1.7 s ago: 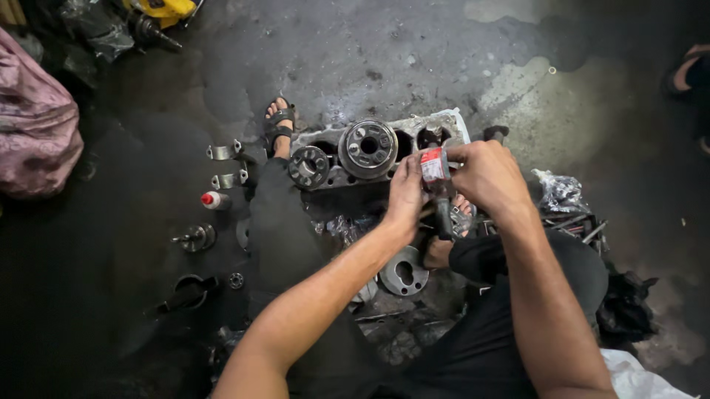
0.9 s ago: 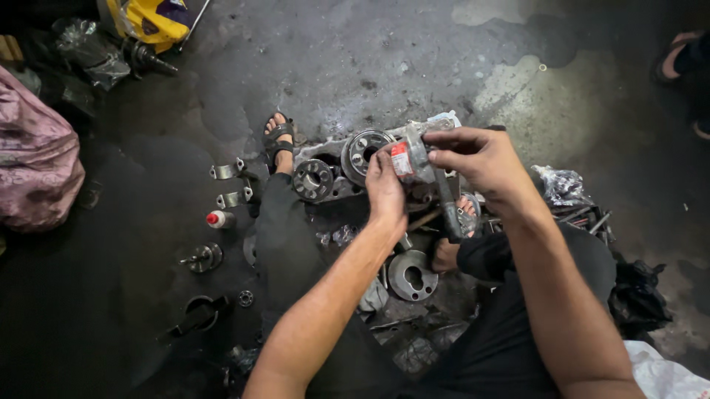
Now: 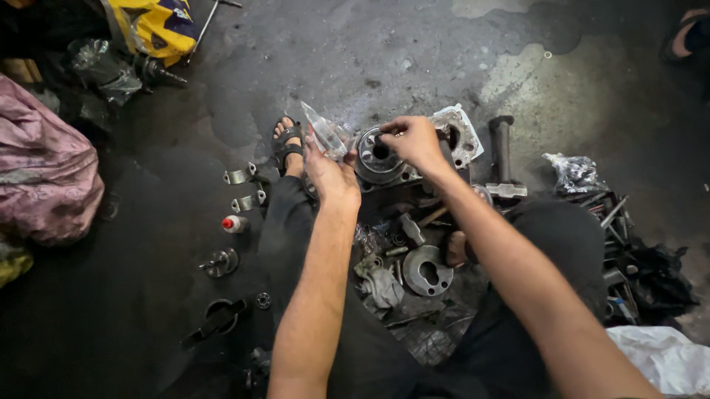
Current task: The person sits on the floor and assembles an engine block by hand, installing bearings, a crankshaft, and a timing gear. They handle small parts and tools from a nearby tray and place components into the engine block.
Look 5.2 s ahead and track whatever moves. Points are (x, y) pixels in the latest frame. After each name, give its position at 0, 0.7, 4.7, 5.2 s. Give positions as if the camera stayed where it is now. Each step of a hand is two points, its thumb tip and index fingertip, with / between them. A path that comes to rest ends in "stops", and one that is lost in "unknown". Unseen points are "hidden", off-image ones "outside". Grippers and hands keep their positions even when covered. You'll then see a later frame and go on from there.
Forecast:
left hand: (307, 137)/(317, 123) (318, 132)/(332, 124) unknown

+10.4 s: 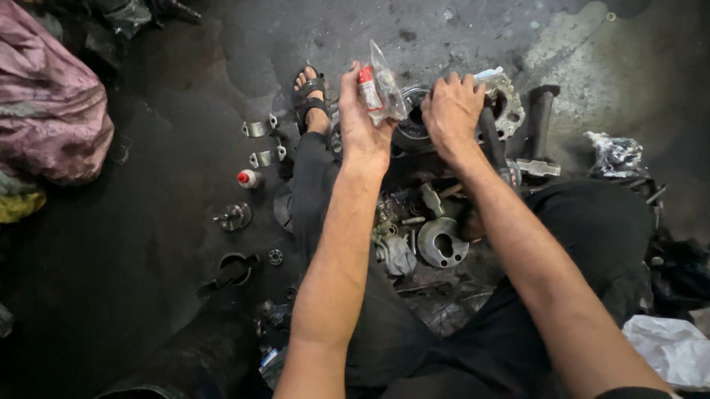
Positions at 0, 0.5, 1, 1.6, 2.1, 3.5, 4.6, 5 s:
clear plastic parts bag with red label: (379, 89) (370, 88) (501, 95) outside hidden outside stops
left hand: (353, 67)/(374, 70) (343, 69)/(365, 71) (454, 80)/(488, 78) (406, 93)/(418, 97) (364, 122)/(352, 110) (470, 297)/(460, 283) (526, 300)/(513, 286) (549, 267)/(534, 255)
right hand: (428, 100)/(439, 91) (522, 35)/outside (514, 114)/(547, 61) outside (701, 281)/(687, 243) (441, 197)/(434, 174) (477, 194)/(475, 191) (502, 176)/(511, 156)

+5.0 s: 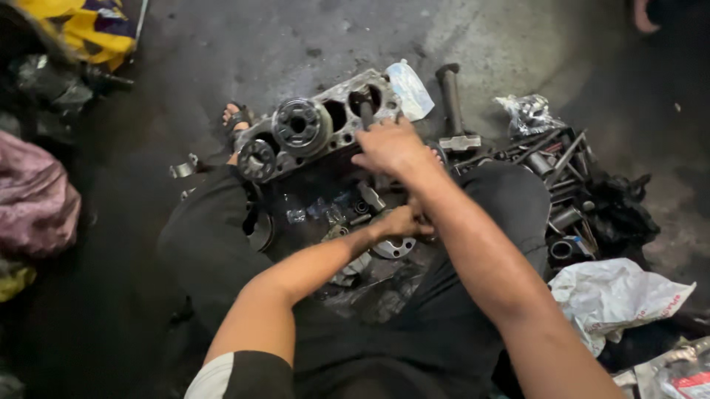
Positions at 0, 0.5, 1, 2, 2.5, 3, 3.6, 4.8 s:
dark toothed timing gear: hidden (380, 233) (366, 231) (288, 127) (310, 113) (309, 116) (313, 114) (320, 122)
left hand: (444, 233)/(437, 226) (380, 240)/(382, 226) (370, 232)/(371, 216) (286, 154)/(279, 131) (297, 152)/(288, 117) (305, 142)/(284, 117) (308, 111)/(284, 107) (276, 122)/(270, 122)
right hand: (358, 161)/(367, 142) (357, 158)/(368, 138) (350, 155)/(359, 136) (372, 146)/(386, 130) (359, 159)/(375, 146) (356, 164)/(374, 148) (358, 167)/(370, 146) (309, 110)/(313, 96)

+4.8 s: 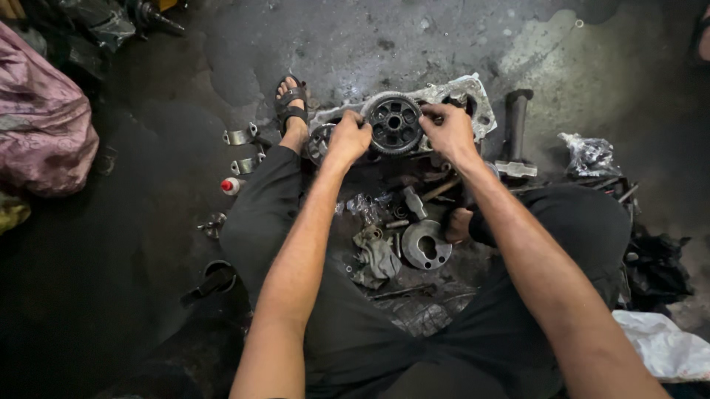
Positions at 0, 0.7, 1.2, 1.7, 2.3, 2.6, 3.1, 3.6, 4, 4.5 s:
left hand: (372, 118)/(361, 115) (370, 116)/(363, 119) (362, 108)/(356, 102) (360, 106)/(356, 106) (363, 103)/(353, 99) (363, 92)/(351, 92) (366, 92)/(350, 88) (367, 95)/(348, 84) (365, 93)/(345, 82) (372, 100)/(345, 87)
right hand: (416, 114)/(420, 100) (418, 117)/(421, 101) (409, 110)/(412, 99) (407, 106)/(418, 91) (408, 99)/(419, 95) (408, 92)/(418, 91) (406, 86)/(412, 82) (408, 87)/(411, 86) (405, 88)/(404, 85) (408, 93)/(406, 85)

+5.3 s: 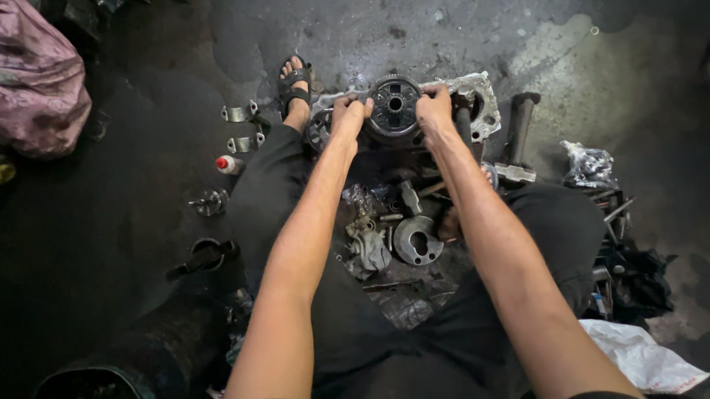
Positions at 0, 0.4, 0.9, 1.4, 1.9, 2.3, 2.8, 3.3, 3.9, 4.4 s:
clear plastic parts bag with red label: hidden hidden hidden hidden hidden hidden hidden outside outside (445, 87)
dark toothed timing gear: (395, 104) (393, 103) (394, 104) (393, 105) (393, 105) (394, 108) (399, 112) (399, 119) (399, 119) hidden
left hand: (377, 91)/(369, 86) (374, 91)/(368, 91) (378, 95)/(373, 94) (374, 98)/(369, 93) (375, 98)/(372, 97) (379, 99)/(379, 101) (368, 87)/(347, 85) (349, 43)/(348, 36) (398, 81)/(400, 70) (414, 58)/(432, 57)
right hand: (417, 82)/(417, 73) (413, 79)/(415, 72) (418, 85)/(417, 71) (417, 83)/(415, 70) (419, 84)/(417, 72) (418, 87)/(418, 78) (425, 88)/(443, 80) (691, 288)/(708, 266) outside (490, 83)/(466, 64)

